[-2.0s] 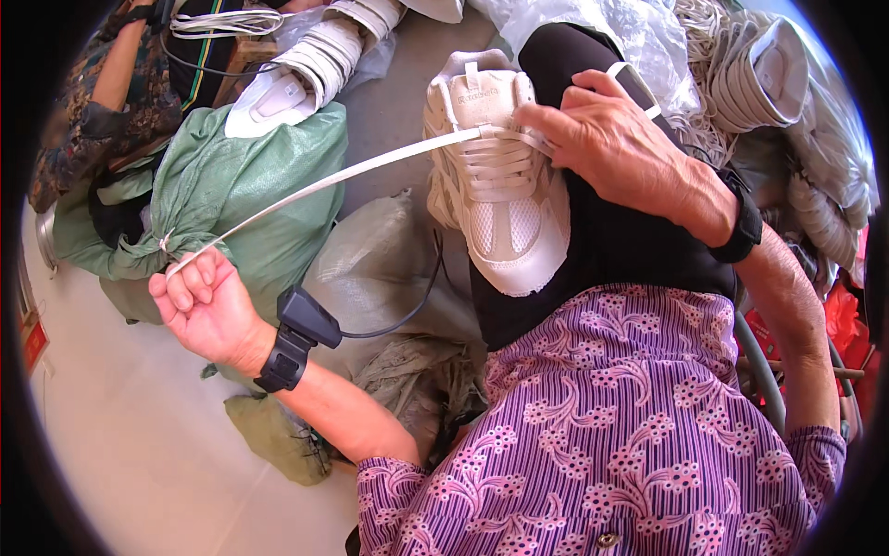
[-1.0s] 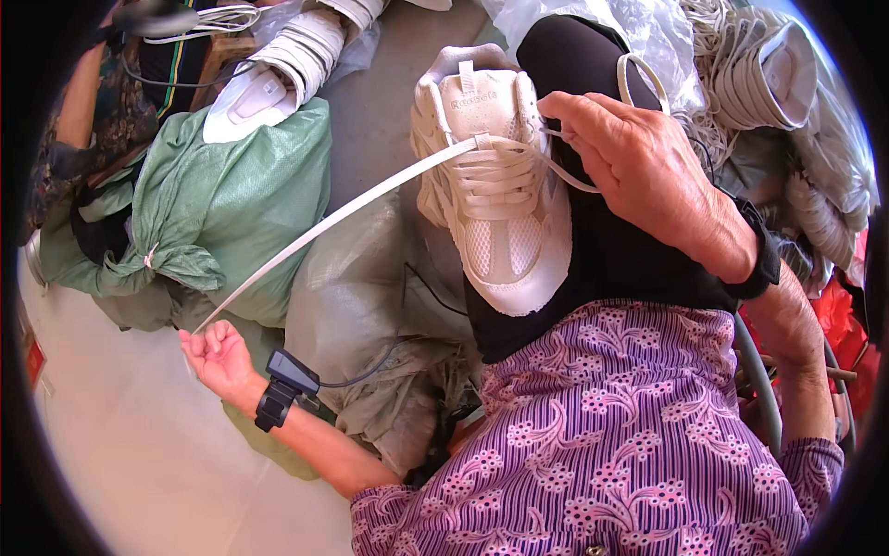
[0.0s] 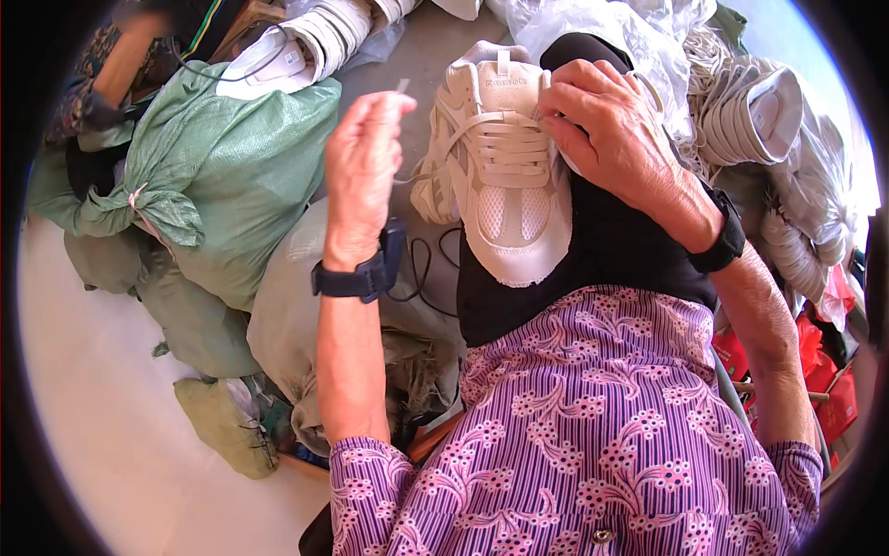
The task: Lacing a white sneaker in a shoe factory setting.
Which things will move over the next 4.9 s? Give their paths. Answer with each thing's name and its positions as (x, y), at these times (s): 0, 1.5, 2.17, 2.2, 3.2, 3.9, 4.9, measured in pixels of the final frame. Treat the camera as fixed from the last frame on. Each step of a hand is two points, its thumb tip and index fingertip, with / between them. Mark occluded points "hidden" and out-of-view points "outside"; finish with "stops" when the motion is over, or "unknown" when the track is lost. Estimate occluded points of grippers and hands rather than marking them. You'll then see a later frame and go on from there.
flat white shoelace: (493, 125) (516, 132) (532, 131) (533, 131) (516, 134) (512, 128) (497, 142)
left hand: (390, 102)/(406, 104) (498, 117)/(496, 101) (519, 115)/(521, 99) (519, 115)/(522, 99) (486, 120)/(482, 99) (441, 106)/(437, 106) (469, 118)/(467, 110)
right hand: (556, 115)/(557, 107) (556, 100)/(553, 99) (555, 98)/(551, 95) (556, 94)/(552, 91) (562, 141)/(534, 130) (568, 131)/(547, 120) (536, 132)/(496, 120)

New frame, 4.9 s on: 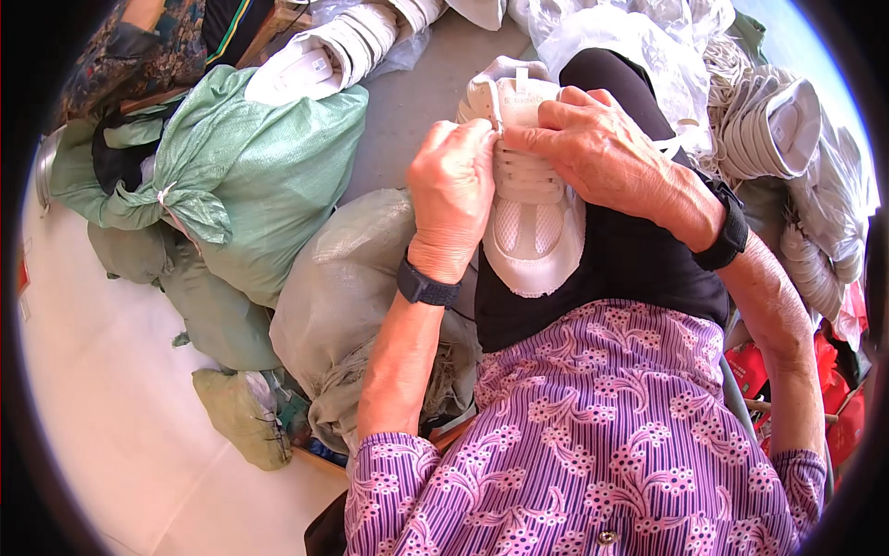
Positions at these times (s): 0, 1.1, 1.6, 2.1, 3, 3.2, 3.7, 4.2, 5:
flat white shoelace: (514, 156) (520, 152) (519, 163) (521, 141) (511, 153) (514, 156) (518, 159) (521, 174) (521, 150)
left hand: (487, 132)/(485, 125) (480, 131)/(482, 135) (472, 138)/(474, 141) (451, 130)/(460, 125) (395, 129)/(416, 123) (440, 122)/(449, 122) (446, 132)/(462, 138) (474, 128)/(477, 130) (487, 119)/(479, 119)
right hand: (551, 147)/(513, 135) (505, 117)/(496, 119) (504, 120)/(505, 123) (570, 69)/(564, 68) (499, 126)/(488, 124) (503, 125)/(498, 122) (500, 109)/(482, 91) (488, 126)/(481, 122) (518, 116)/(504, 115)

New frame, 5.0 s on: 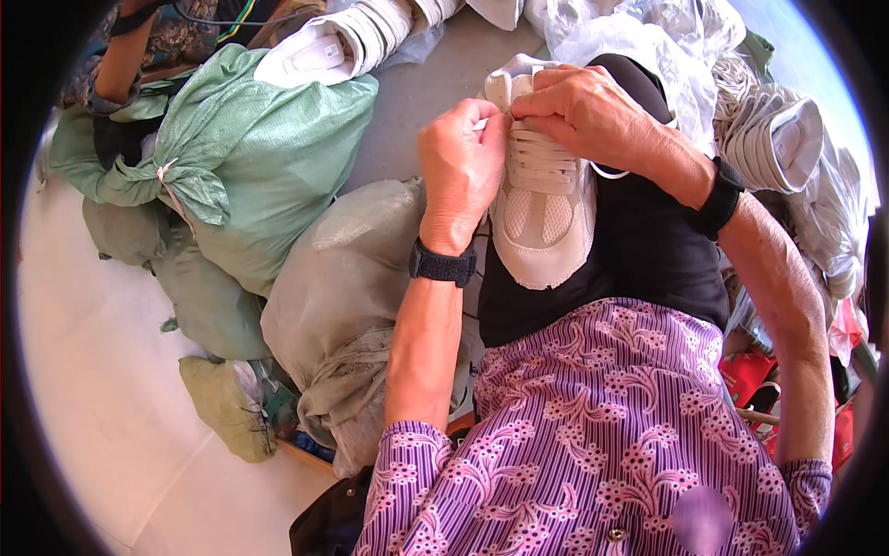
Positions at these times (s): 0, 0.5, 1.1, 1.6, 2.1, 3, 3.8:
flat white shoelace: (535, 147) (534, 158) (507, 127) (511, 128) (536, 132) (573, 145) (566, 145)
left hand: (503, 115)/(495, 114) (499, 122)/(499, 130) (310, 125)/(316, 104) (334, 113)/(342, 86) (427, 110)/(460, 102) (569, 127)/(563, 120) (564, 132)/(565, 133)
right hand: (536, 114)/(521, 112) (523, 109)/(521, 111) (562, 88)/(548, 75) (560, 84)/(560, 78) (730, 92)/(732, 78) (604, 132)/(607, 131) (584, 140)/(589, 136)

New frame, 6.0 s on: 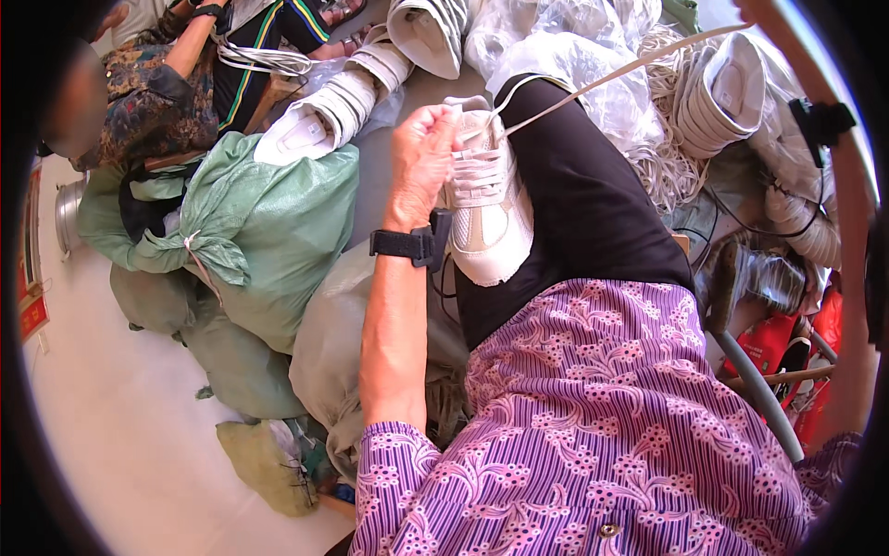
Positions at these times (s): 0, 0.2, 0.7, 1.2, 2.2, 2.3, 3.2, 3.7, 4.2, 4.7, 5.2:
flat white shoelace: (501, 139) (476, 158) (505, 150) (472, 152) (465, 156) (464, 155) (458, 161) (466, 161) stops
left hand: (457, 110)/(461, 117) (413, 117)/(414, 124) (520, 134)/(511, 138) (387, 122)/(400, 126) (242, 264)/(245, 252) (243, 264)/(246, 252) (344, 187)/(355, 169) (388, 176)/(401, 171) (417, 156)/(426, 159) (425, 165)/(427, 168) (427, 154)/(428, 159)
right hand: outside (548, 62)/(530, 45) (525, 62)/(517, 80) (741, 74)/(723, 52) (531, 135)/(532, 130) (531, 133)/(533, 128) (515, 136)/(516, 134) (512, 134)/(505, 124) (504, 133)/(493, 123) stops

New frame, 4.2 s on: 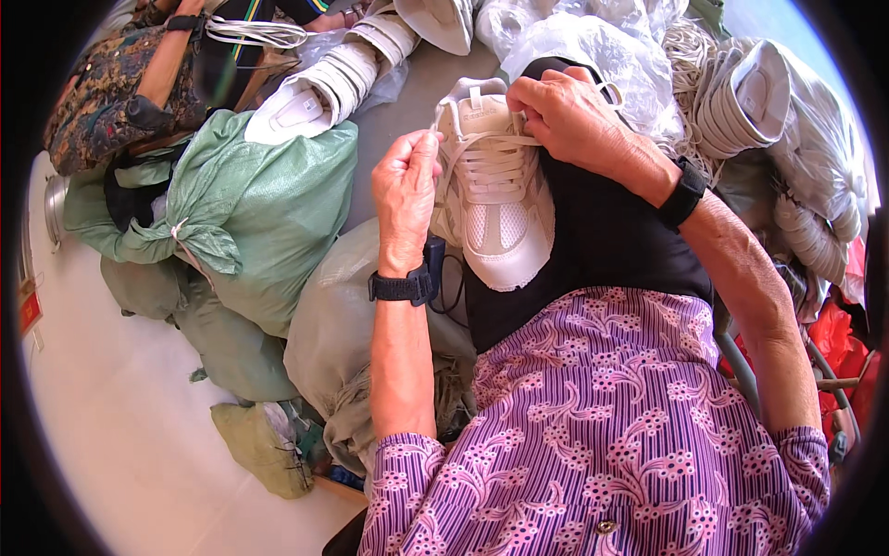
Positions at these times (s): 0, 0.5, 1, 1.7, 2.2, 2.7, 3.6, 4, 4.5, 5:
flat white shoelace: (489, 143) (485, 145) (486, 144) (486, 156) (483, 151) (478, 136) (492, 136) (503, 133) (511, 133) (519, 132)
left hand: (432, 135)/(442, 137) (441, 145)/(442, 147) (443, 132)/(443, 138) (443, 133)/(453, 149) (415, 137)/(430, 144) (337, 136)/(339, 116) (413, 125)/(420, 118) (481, 113)/(478, 119) (504, 119)/(515, 125) (511, 132)/(517, 138)
right hand: (530, 116)/(519, 105) (531, 116)/(525, 111) (531, 116)/(524, 110) (467, 124)/(460, 131) (496, 108)/(490, 103) (509, 106)/(494, 88) (607, 51)/(607, 45) (542, 122)/(544, 115) (533, 129)/(533, 125) (537, 135)/(534, 128)

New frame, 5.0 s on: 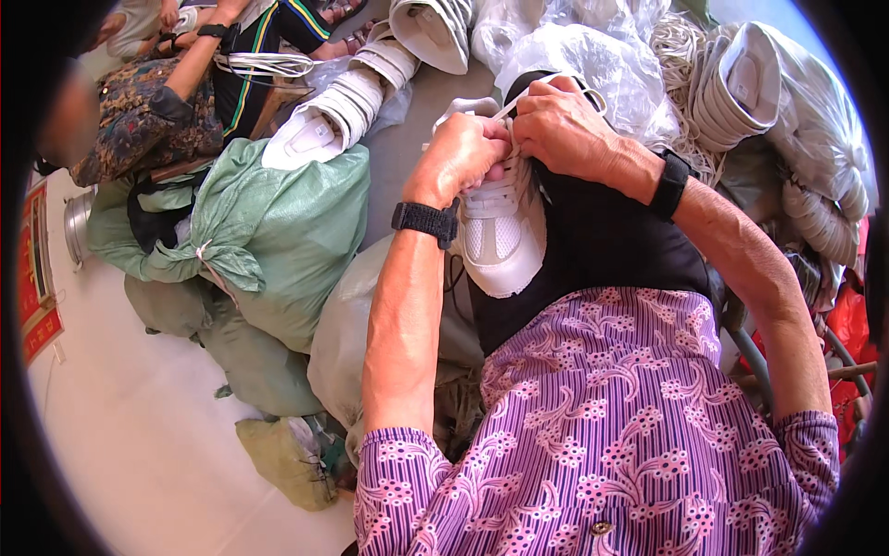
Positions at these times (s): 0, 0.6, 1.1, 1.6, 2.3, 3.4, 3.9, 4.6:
flat white shoelace: (513, 145) (488, 145) (501, 144) (516, 136) (488, 147) (493, 145) (523, 139) (522, 140)
left hand: (505, 145)/(512, 151) (453, 140)/(459, 144) (478, 120)/(483, 120) (511, 149)/(506, 152) (440, 142)/(445, 144) (440, 126)/(436, 123) (509, 132)/(506, 134) (507, 145)/(506, 148)
right hand: (530, 146)/(527, 139) (570, 47)/(521, 70) (492, 121)/(495, 127) (493, 35)/(490, 55) (543, 137)/(546, 130) (560, 126)/(548, 124) (550, 130)/(534, 124) (504, 108)/(490, 105)

